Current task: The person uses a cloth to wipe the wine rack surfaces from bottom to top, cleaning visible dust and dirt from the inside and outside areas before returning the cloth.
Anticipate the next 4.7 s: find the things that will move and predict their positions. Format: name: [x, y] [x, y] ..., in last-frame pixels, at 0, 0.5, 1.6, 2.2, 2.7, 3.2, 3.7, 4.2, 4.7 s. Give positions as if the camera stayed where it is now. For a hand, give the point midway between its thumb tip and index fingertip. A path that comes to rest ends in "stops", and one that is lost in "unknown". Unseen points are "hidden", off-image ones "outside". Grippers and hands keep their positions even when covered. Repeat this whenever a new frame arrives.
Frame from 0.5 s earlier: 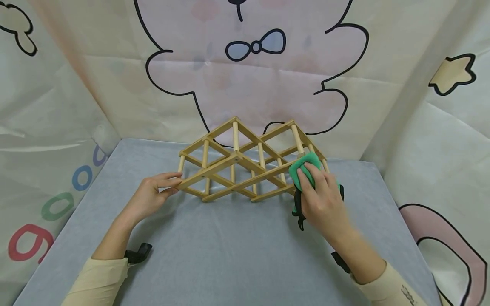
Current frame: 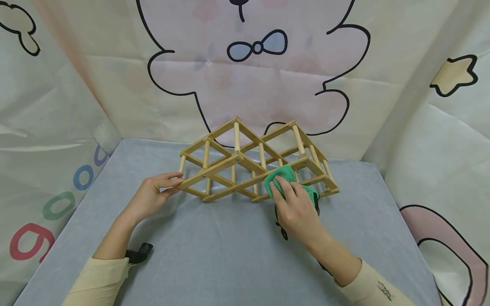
green cloth with black trim: [285, 185] [268, 186] [248, 175] [277, 186] [315, 176] [357, 152] [341, 153] [331, 157] [335, 163]
right hand: [277, 188] [258, 191] [238, 181] [269, 190] [317, 176] [360, 152] [342, 151] [326, 160] [334, 167]

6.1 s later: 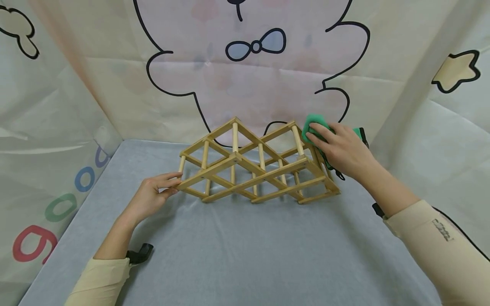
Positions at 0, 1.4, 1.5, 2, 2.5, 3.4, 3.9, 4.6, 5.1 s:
green cloth with black trim: [322, 135] [318, 134] [319, 132] [294, 99] [260, 126] [263, 129] [280, 116] [345, 126] [359, 156]
left hand: [181, 186] [182, 186] [182, 186] [182, 186] [182, 186] [182, 186] [186, 178] [237, 153] [252, 154]
right hand: [318, 141] [313, 140] [315, 136] [285, 106] [251, 135] [252, 138] [274, 113] [350, 120] [366, 149]

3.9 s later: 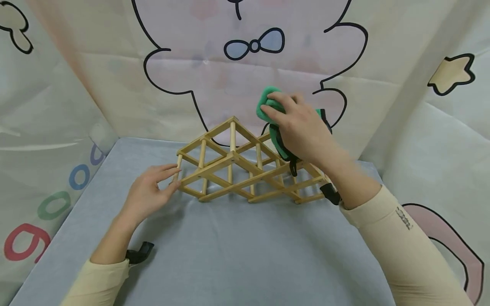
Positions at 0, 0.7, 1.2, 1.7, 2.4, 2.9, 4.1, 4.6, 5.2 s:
wooden lattice wine rack: [253, 166] [253, 166] [253, 167] [253, 166] [259, 177] stops
green cloth with black trim: [278, 116] [343, 127] [356, 157] [366, 174] [373, 194] [363, 205] [331, 229] [321, 239] [326, 231]
left hand: [183, 177] [235, 153] [250, 154] [245, 153] [229, 140] [230, 138] stops
right hand: [272, 113] [348, 120] [363, 150] [375, 166] [381, 186] [372, 201] [331, 233] [320, 247] [326, 238]

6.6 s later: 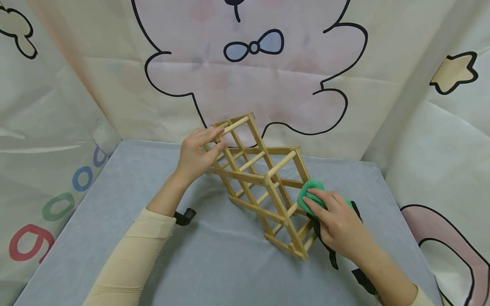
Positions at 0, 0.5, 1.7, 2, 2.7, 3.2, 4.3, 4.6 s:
green cloth with black trim: [316, 202] [311, 206] [310, 166] [301, 167] [298, 167] [285, 178] [315, 233] [321, 242]
right hand: [317, 206] [311, 213] [311, 164] [302, 167] [299, 168] [285, 184] [307, 248] [311, 258]

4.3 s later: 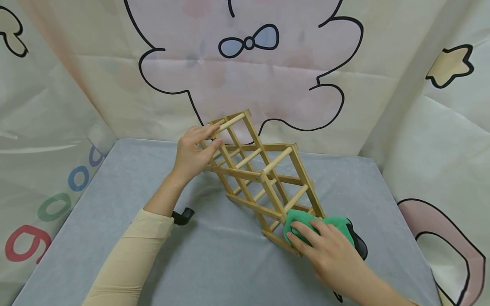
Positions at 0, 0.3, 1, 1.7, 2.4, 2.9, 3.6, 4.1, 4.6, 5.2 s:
wooden lattice wine rack: [256, 176] [256, 176] [255, 176] [255, 176] [255, 176] [255, 176] [256, 176] [261, 195] [258, 205] [251, 200]
green cloth with black trim: [312, 229] [318, 238] [329, 237] [348, 220] [352, 210] stops
left hand: [223, 133] [224, 134] [225, 134] [231, 145] [271, 178] [278, 176] [274, 168] [261, 182] [249, 183] [244, 173]
right hand: [304, 244] [308, 254] [325, 252] [348, 221] [355, 210] stops

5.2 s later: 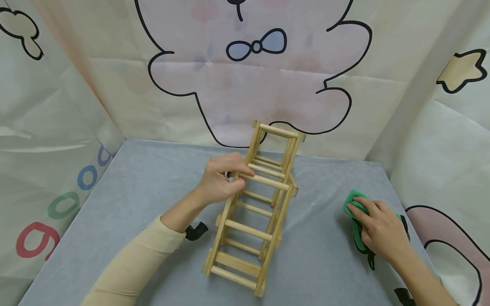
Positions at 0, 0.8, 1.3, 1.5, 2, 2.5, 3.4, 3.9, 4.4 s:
wooden lattice wine rack: [256, 203] [256, 206] [256, 206] [256, 206] [254, 205] [251, 199] [259, 172] [255, 170] [255, 174]
green cloth with black trim: [358, 215] [364, 215] [362, 216] [361, 217] [360, 217] [360, 217] [365, 219] stops
left hand: [250, 176] [261, 175] [301, 197] [302, 202] [294, 207] [288, 216] [231, 161] [227, 159] [231, 165]
right hand: [363, 214] [369, 215] [367, 215] [365, 216] [364, 217] [365, 217] [371, 217] stops

